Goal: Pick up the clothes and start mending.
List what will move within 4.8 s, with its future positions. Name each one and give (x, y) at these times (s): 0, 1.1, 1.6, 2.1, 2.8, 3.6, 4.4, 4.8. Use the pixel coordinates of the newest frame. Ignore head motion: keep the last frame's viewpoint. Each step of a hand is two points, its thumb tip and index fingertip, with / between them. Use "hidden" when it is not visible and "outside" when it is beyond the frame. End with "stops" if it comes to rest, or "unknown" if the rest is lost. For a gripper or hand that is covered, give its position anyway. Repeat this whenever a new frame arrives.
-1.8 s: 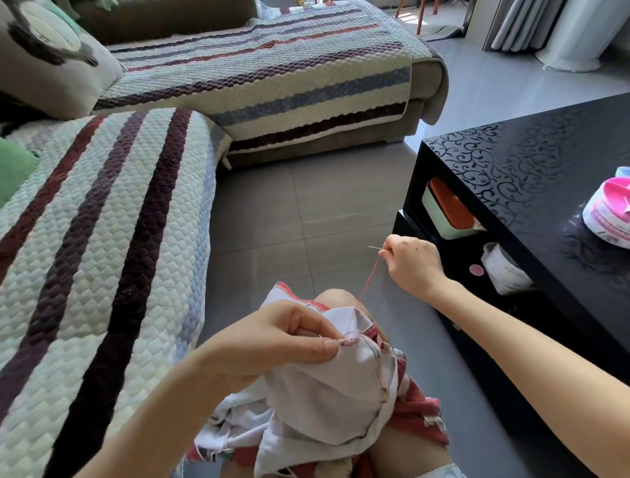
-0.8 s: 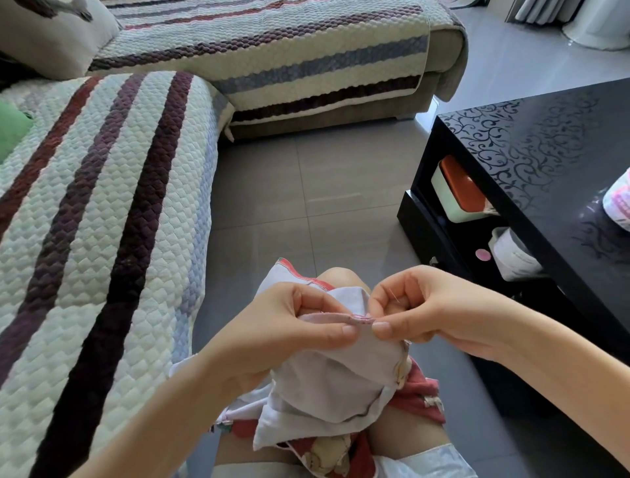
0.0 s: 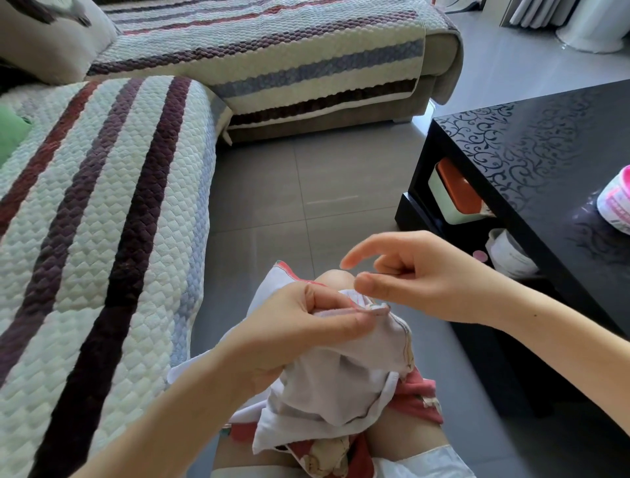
white and red garment: (330, 375) (335, 369) (335, 371) (331, 370) (341, 367) (339, 365) (340, 368) (340, 371)
sewing needle with red thread: (374, 276) (372, 307) (371, 309) (411, 336) (430, 298) (380, 314) (378, 317) (377, 318)
left hand: (385, 319)/(379, 332) (375, 323)/(375, 337) (361, 329)/(358, 341) (337, 330)/(333, 328) (376, 312)/(378, 323) (361, 311)/(368, 319) (376, 321)/(382, 330) (367, 321)/(372, 332)
right hand: (349, 281)/(341, 274) (371, 323)/(374, 333) (380, 333)/(396, 340) (385, 317)/(387, 327) (395, 315)/(398, 323) (400, 321)/(396, 332) (393, 326)/(399, 340) (394, 325)/(385, 335)

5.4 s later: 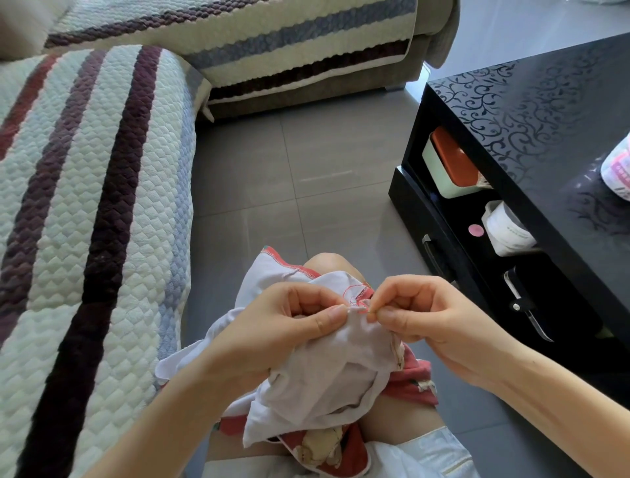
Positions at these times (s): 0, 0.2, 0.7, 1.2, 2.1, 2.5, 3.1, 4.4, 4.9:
white and red garment: (323, 370) (321, 370) (319, 373) (318, 385) (311, 379) (316, 376) (310, 377) (306, 385) (307, 387)
sewing needle with red thread: (360, 306) (353, 304) (355, 297) (350, 303) (433, 238) (336, 305) (422, 219) (378, 237) (334, 291)
left hand: (351, 313)/(361, 324) (352, 311)/(361, 322) (356, 302)/(364, 313) (365, 301)/(374, 318) (328, 320)/(337, 331) (332, 322)/(337, 329) (320, 326)/(332, 333) (329, 333)/(339, 337) (335, 333)/(350, 344)
right hand: (379, 320)/(373, 323) (365, 318)/(356, 322) (355, 305)/(355, 309) (359, 289)/(348, 298) (443, 163)/(444, 170) (331, 296)/(331, 298) (433, 211)/(441, 212) (385, 230)/(389, 232) (321, 316)/(334, 339)

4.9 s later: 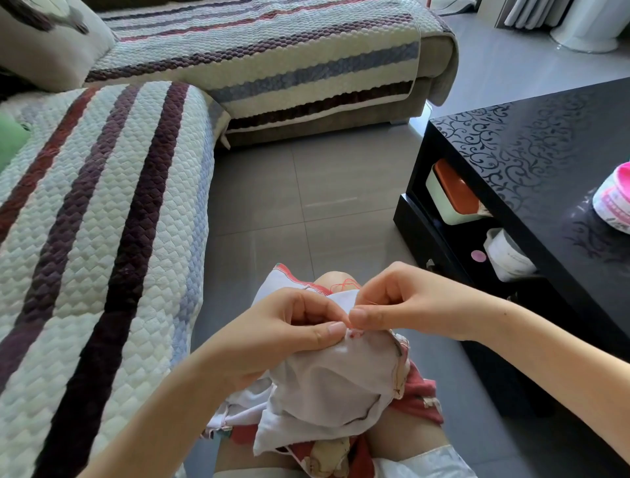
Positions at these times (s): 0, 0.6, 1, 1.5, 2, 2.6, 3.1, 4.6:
white and red garment: (325, 379) (324, 390) (323, 389) (327, 379) (333, 379) (328, 397) (329, 375) (332, 375)
sewing needle with red thread: (349, 296) (371, 308) (357, 293) (423, 300) (389, 284) (354, 243) (428, 283) (364, 325)
left hand: (350, 333)/(363, 342) (383, 382)/(349, 370) (385, 377)/(350, 371) (343, 335)/(326, 343) (376, 329)/(372, 337) (412, 366)/(404, 365) (361, 302)/(343, 340) (354, 325)/(366, 330)
right hand: (338, 317)/(349, 339) (331, 290)/(350, 296) (333, 263)/(340, 265) (387, 343)/(409, 345) (341, 305)/(342, 332) (304, 286)/(320, 284) (377, 321)/(394, 328) (385, 333)/(385, 346)

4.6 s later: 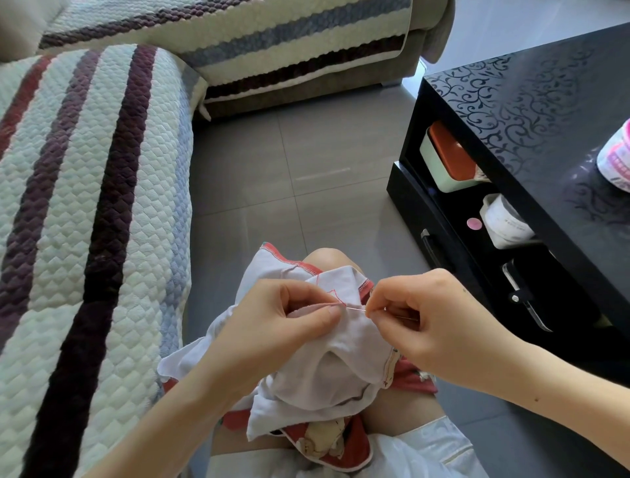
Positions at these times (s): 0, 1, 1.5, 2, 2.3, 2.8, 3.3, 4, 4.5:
sewing needle with red thread: (354, 307) (360, 298) (364, 302) (353, 284) (344, 292) (368, 207) (412, 224) (421, 211) (338, 284)
left hand: (343, 309)/(356, 314) (351, 304)/(367, 314) (351, 303)/(362, 319) (359, 293)/(369, 308) (366, 304)/(364, 315) (333, 305)/(347, 306) (335, 310)/(353, 309) (322, 318)/(340, 317) (323, 313)/(341, 315)
right hand: (377, 316)/(377, 329) (369, 306)/(372, 314) (374, 304)/(377, 315) (354, 294)/(352, 283) (349, 283)/(343, 297) (373, 203)/(378, 212) (379, 159)/(381, 164) (432, 197)/(440, 197) (313, 291)/(339, 300)

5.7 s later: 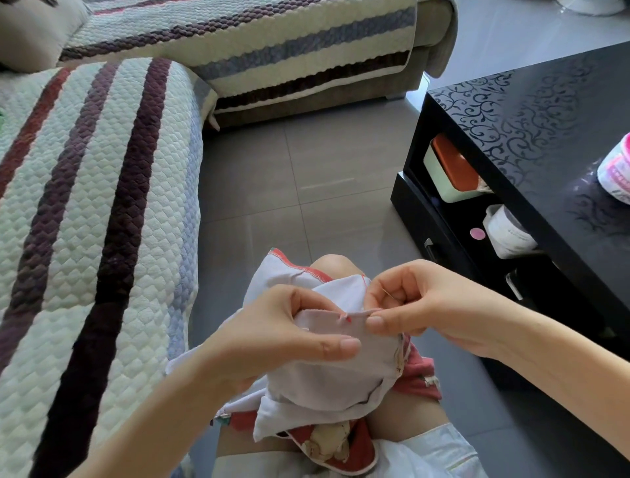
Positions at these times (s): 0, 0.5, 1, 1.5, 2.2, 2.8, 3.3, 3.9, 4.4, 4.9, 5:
white and red garment: (325, 375) (323, 377) (322, 380) (325, 375) (331, 374) (329, 365) (328, 365) (328, 362) stops
sewing needle with red thread: (386, 293) (361, 297) (367, 314) (394, 245) (340, 265) (422, 287) (434, 290) (338, 274) (317, 241) (325, 247) (386, 263)
left hand: (369, 347)/(358, 335) (377, 335)/(364, 342) (384, 353)/(362, 357) (388, 340)/(369, 347) (386, 336)/(375, 341) (349, 276)/(365, 304) (319, 262)/(329, 288) (308, 214)/(324, 221) (293, 218)/(303, 220) (325, 209)/(347, 222) (378, 250)/(381, 255)
right hand: (364, 334)/(377, 331) (351, 305)/(356, 329) (363, 324)/(374, 324) (359, 259)/(368, 266) (321, 245)/(327, 245) (366, 316)/(398, 330) (388, 337)/(413, 340) (337, 313)/(366, 323) (383, 304)/(407, 307) (392, 283)/(421, 289) (398, 288)/(422, 295)

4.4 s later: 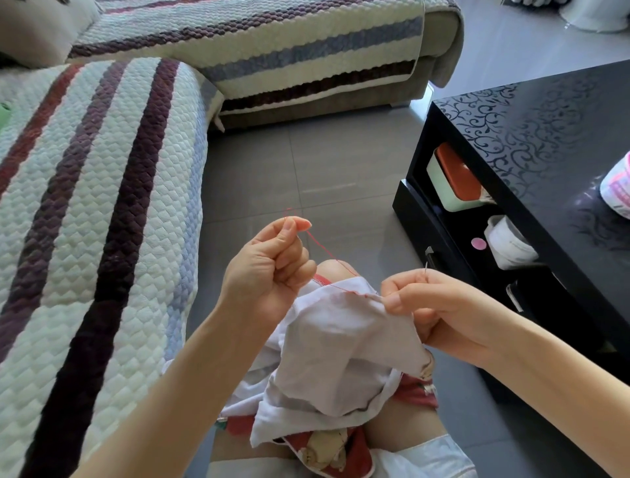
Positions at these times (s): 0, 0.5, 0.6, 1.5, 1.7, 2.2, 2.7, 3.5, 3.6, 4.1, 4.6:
white and red garment: (330, 365) (331, 365) (333, 364) (321, 349) stops
sewing needle with red thread: (323, 246) (330, 252) (392, 271) (420, 237) (426, 210) (402, 137) (400, 194) (371, 198) (378, 201) (376, 180) (385, 205)
left hand: (299, 222)/(309, 224) (331, 214)/(351, 228) (383, 258)/(385, 262) (347, 188)/(360, 218) (371, 132)/(374, 162) (413, 112)/(400, 141) (308, 157)/(315, 153) (258, 159)/(245, 163) (338, 143)/(335, 155) (282, 141)/(274, 130) (310, 142)/(311, 149)
right hand: (388, 312)/(411, 316) (397, 291)/(426, 298) (403, 296)/(427, 304) (421, 233)/(417, 242) (435, 231)/(424, 234) (402, 128)/(386, 147) (457, 189)/(456, 210) (433, 204)/(434, 220) (409, 196)/(413, 214) (434, 203)/(442, 217) (423, 203)/(431, 218)

